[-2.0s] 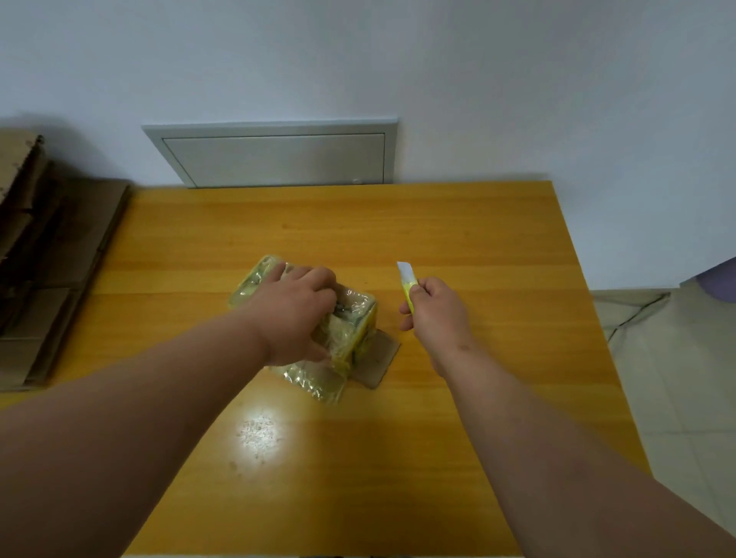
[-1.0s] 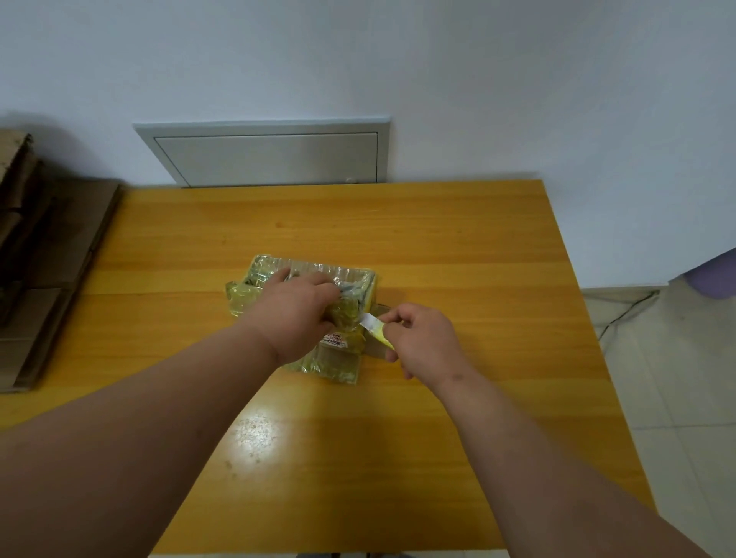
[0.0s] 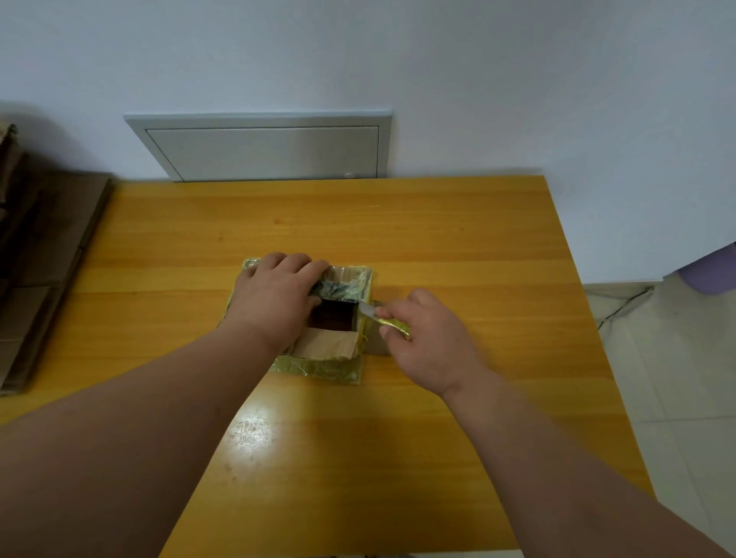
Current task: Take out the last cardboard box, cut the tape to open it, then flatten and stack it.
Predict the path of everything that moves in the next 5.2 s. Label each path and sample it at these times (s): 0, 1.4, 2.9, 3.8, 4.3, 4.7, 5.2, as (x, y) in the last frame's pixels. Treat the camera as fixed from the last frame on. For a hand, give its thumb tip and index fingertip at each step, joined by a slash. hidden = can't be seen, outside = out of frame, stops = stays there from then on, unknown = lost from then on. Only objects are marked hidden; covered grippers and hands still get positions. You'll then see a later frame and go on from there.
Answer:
yellow-handled knife: (388, 321) (363, 302) (379, 299) (372, 294) (383, 291) (409, 293) (398, 283)
left hand: (319, 294)/(325, 256) (320, 278)/(323, 258) (321, 279)/(322, 262) (322, 276)/(324, 261) (323, 283)/(322, 262) (337, 283)/(323, 259) (335, 290)/(321, 261)
right hand: (382, 324)/(375, 309) (372, 305)/(353, 295) (381, 293)/(365, 280) (386, 293)/(364, 281) (397, 289)/(374, 276) (410, 290)/(402, 288) (409, 268)/(398, 268)

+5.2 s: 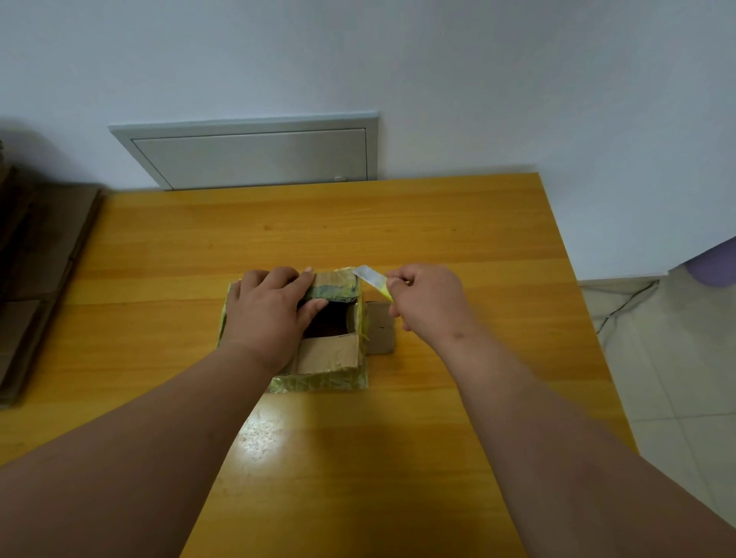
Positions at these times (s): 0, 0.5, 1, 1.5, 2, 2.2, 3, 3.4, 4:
small cardboard box with yellow tape: (302, 329) (303, 328) (302, 330) (303, 330) (302, 329) (302, 329) (304, 331) (307, 332) (315, 346)
yellow-handled knife: (384, 289) (387, 288) (386, 289) (384, 290) (381, 289) (379, 295) (373, 316) (375, 330) (434, 339)
left hand: (320, 298)/(308, 268) (320, 298)/(307, 270) (321, 298)/(308, 269) (321, 299)/(308, 271) (321, 297)/(308, 269) (320, 296)/(308, 270) (319, 295)/(309, 270) (317, 291)/(310, 272) (304, 316)/(308, 280)
right hand: (394, 274)/(385, 273) (399, 280)/(387, 290) (400, 280)/(387, 291) (399, 284)/(389, 297) (395, 284)/(389, 298) (391, 293)/(386, 307) (385, 313)/(379, 325) (388, 321)/(377, 333) (445, 357)/(435, 331)

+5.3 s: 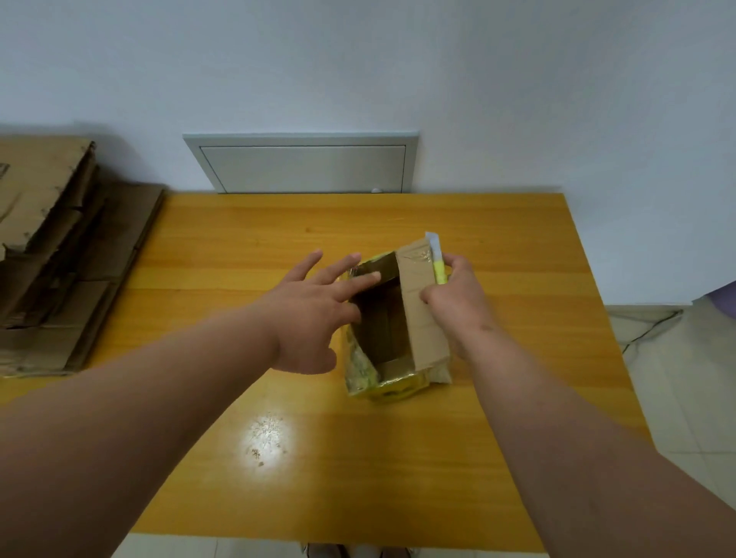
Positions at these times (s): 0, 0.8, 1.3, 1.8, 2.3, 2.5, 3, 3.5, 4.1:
small cardboard box with yellow tape: (394, 320) (399, 303) (400, 302) (401, 300) (392, 290) (393, 290) (383, 290) (386, 280) (387, 284)
yellow-handled knife: (438, 265) (490, 319) (477, 328) (479, 346) (476, 362) (476, 373) stops
left hand: (339, 355)/(361, 323) (407, 344)/(393, 314) (408, 343)/(402, 319) (412, 333)/(401, 321) (387, 318)/(428, 293) (386, 325)/(423, 295) (361, 335)/(325, 276) (378, 338)/(366, 280) (387, 342)/(362, 301)
right hand: (426, 289)/(437, 254) (490, 318)/(482, 310) (479, 323)/(465, 321) (478, 342)/(474, 345) (490, 363)/(483, 359) (466, 289)/(469, 286) (412, 299)/(446, 266) (403, 297)/(442, 260) (433, 285)/(444, 256)

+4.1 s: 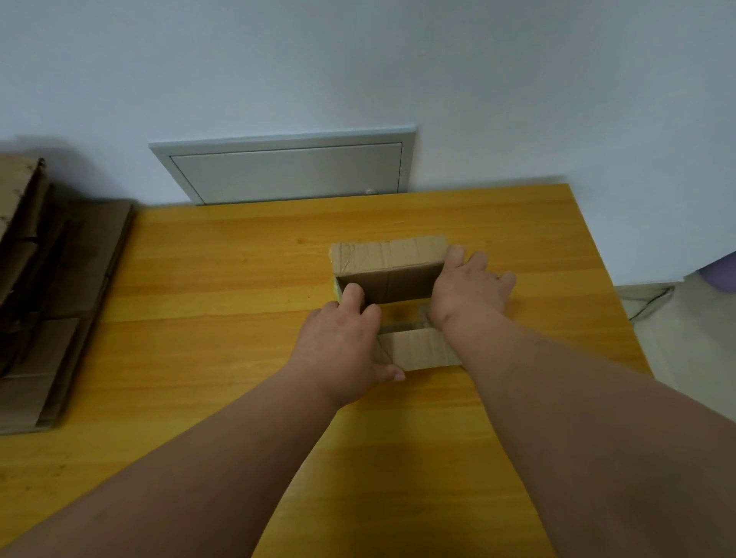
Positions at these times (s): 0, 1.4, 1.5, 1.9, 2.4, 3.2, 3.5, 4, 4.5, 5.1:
small cardboard box with yellow tape: (397, 303) (396, 290) (395, 289) (378, 282) (312, 332) (290, 327) (281, 329) (278, 332) (270, 338) (263, 344)
left hand: (405, 371)/(372, 325) (365, 301)/(345, 280) (341, 293)/(337, 261) (305, 263)/(318, 265) (243, 305)/(246, 310) (250, 328)/(193, 281) (254, 328)/(253, 300) (306, 359)/(269, 308) (319, 298)/(287, 313) (278, 315)/(265, 325)
right hand: (446, 297)/(455, 266) (455, 264)/(450, 269) (454, 265)/(449, 266) (448, 268)/(438, 261) (361, 360)/(352, 323) (333, 346)/(346, 323) (324, 352)/(342, 333) (333, 361)/(345, 347) (290, 399)/(267, 322) (324, 366)/(289, 343)

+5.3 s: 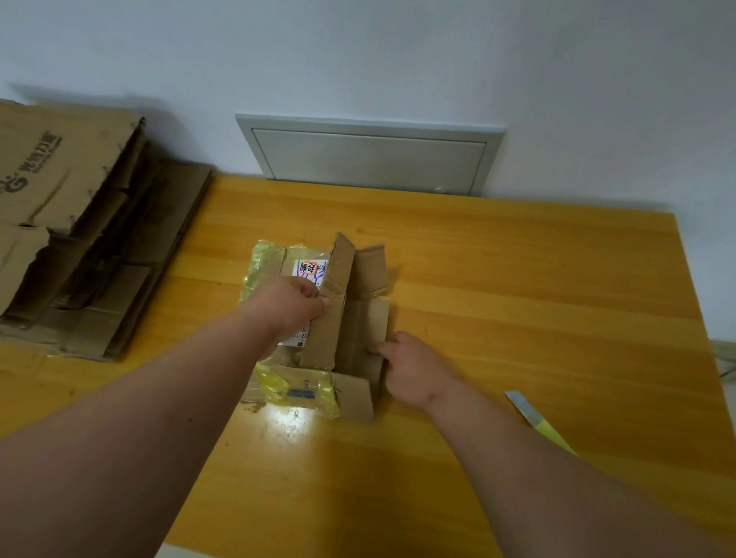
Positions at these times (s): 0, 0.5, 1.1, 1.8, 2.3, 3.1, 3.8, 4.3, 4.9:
small cardboard box with yellow tape: (314, 326) (324, 322) (351, 344) (350, 342) (354, 350) (359, 347) (353, 350) (356, 350) (359, 358)
left hand: (330, 297)/(319, 306) (325, 362)/(346, 319) (348, 368)/(348, 321) (343, 362)/(342, 332) (343, 316)/(338, 297) (346, 346)/(336, 305) (343, 395)/(338, 347) (349, 389)/(341, 345) (354, 392)/(351, 336)
right hand: (388, 366)/(366, 345) (351, 349)/(375, 314) (367, 344)/(377, 286) (352, 359)/(368, 322) (353, 304)/(364, 271) (355, 302)/(369, 265) (356, 390)/(375, 348) (384, 388)/(420, 346) (410, 382)/(410, 346)

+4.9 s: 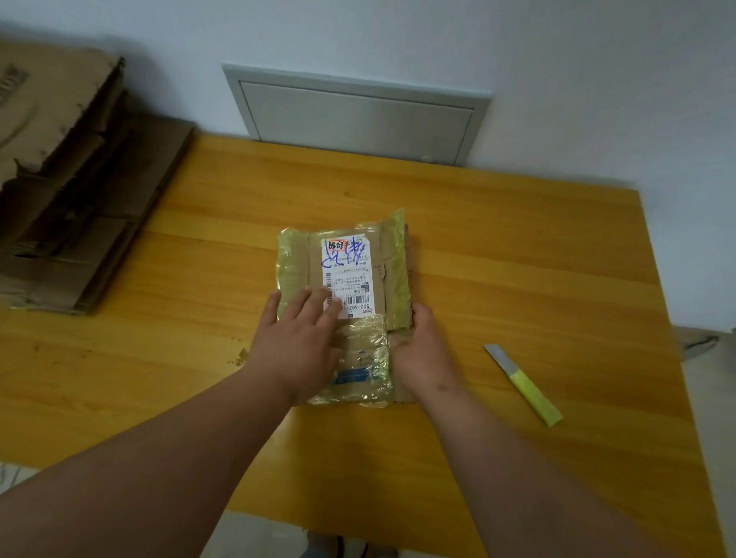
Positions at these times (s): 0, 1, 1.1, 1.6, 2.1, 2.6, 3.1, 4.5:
small cardboard box with yellow tape: (346, 309) (254, 273) (207, 248) outside outside outside outside outside
left hand: (341, 341)/(339, 288) (194, 259)/(198, 252) (118, 244)/(132, 233) outside outside outside outside outside
right hand: (396, 333)/(396, 300) (344, 280)/(414, 253) (290, 280)/(358, 261) (30, 188)/(100, 158) outside outside outside/(5, 120) outside

